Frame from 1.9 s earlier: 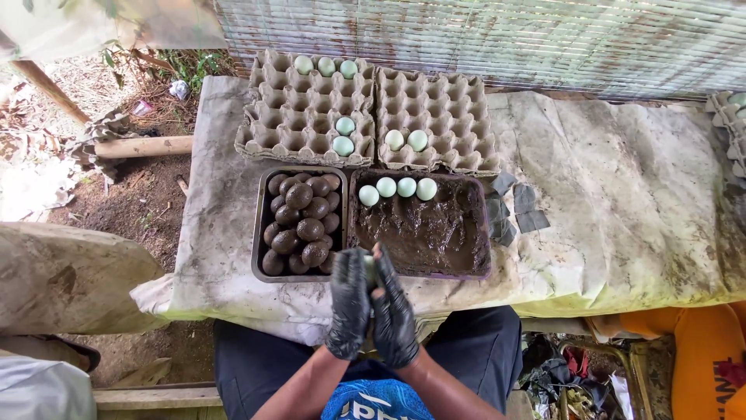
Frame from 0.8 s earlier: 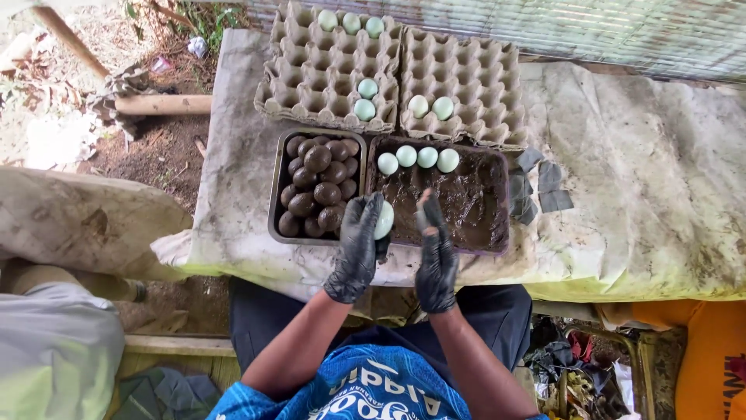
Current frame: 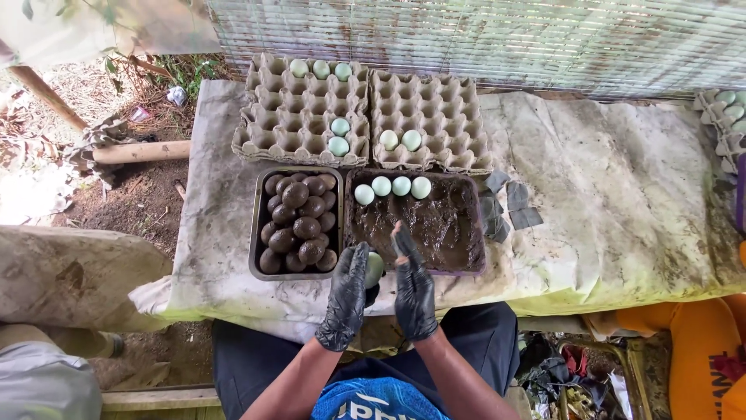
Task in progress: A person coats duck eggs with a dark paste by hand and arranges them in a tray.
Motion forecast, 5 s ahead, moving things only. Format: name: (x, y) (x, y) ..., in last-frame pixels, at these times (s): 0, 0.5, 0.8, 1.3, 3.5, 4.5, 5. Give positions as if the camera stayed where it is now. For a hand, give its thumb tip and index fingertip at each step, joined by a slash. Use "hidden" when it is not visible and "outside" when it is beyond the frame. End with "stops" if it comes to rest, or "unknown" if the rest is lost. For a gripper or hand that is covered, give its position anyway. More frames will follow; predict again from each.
pale blue-green duck egg: (372, 270) (359, 259) hidden hidden (371, 297) hidden hidden
small grey sandpaper piece: (403, 241) (392, 243) (385, 244) hidden hidden (373, 264) (377, 260)
left hand: (363, 251)/(369, 246) (348, 246)/(360, 248) (373, 268)/(382, 260) (361, 250)/(373, 257) (371, 292)/(367, 275) (359, 276)/(372, 272) (359, 269)/(373, 266)
right hand: (399, 260)/(397, 231) (364, 299)/(358, 263) (384, 260)/(372, 233) (377, 276)/(370, 245) outside/(567, 388) (378, 282)/(367, 277) (375, 295)/(365, 263)

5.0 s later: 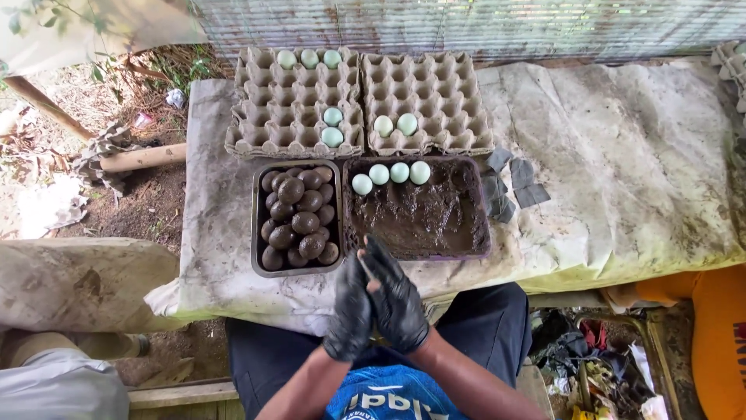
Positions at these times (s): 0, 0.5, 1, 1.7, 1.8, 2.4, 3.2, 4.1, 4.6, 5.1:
pale blue-green duck egg: hidden (357, 251) (384, 290) hidden hidden hidden (358, 243) (373, 278) (375, 282) (345, 253)
small grey sandpaper piece: (372, 250) (377, 245) (381, 240) (376, 241) (376, 243) (373, 257) hidden (374, 251) (377, 253) (347, 230)
left hand: (358, 260)/(371, 255) (338, 242)/(355, 247) (388, 284)/(370, 255) (380, 260)/(382, 255) (358, 243)/(369, 249) (366, 252)/(372, 255) (346, 230)/(354, 236) (356, 245)/(368, 246) (359, 249)/(370, 237) (330, 230)/(352, 235)
right hand: (371, 285)/(359, 254) (363, 288)/(352, 256) (381, 246)/(370, 229) (380, 257)/(361, 230) (374, 270)/(359, 239) (382, 261)/(370, 233) (363, 277)/(353, 245) (372, 269)/(375, 250) (381, 277)/(371, 252) (379, 286)/(363, 265)

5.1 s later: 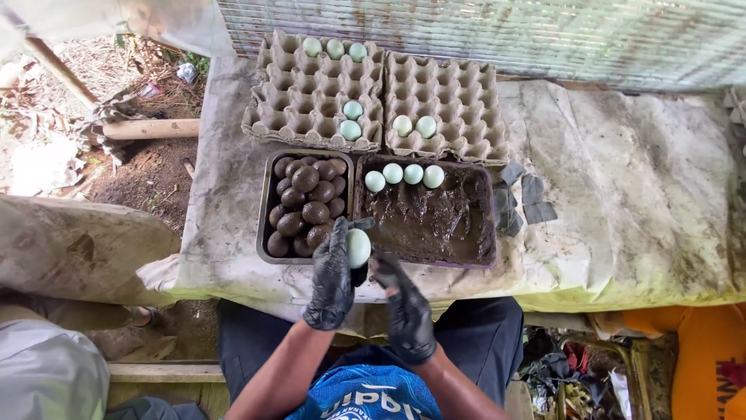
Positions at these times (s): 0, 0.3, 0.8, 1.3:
pale blue-green duck egg: (358, 247) (368, 256) (383, 269) (383, 261)
small grey sandpaper piece: (362, 224) (379, 230) (411, 241) (386, 254)
left hand: (345, 223)/(367, 229) (374, 238)/(382, 239) (382, 239)/(384, 247) (378, 233)/(388, 225)
right hand: (393, 283)/(378, 261) (381, 276)/(380, 242) (401, 250)/(400, 228) (388, 263)/(385, 234)

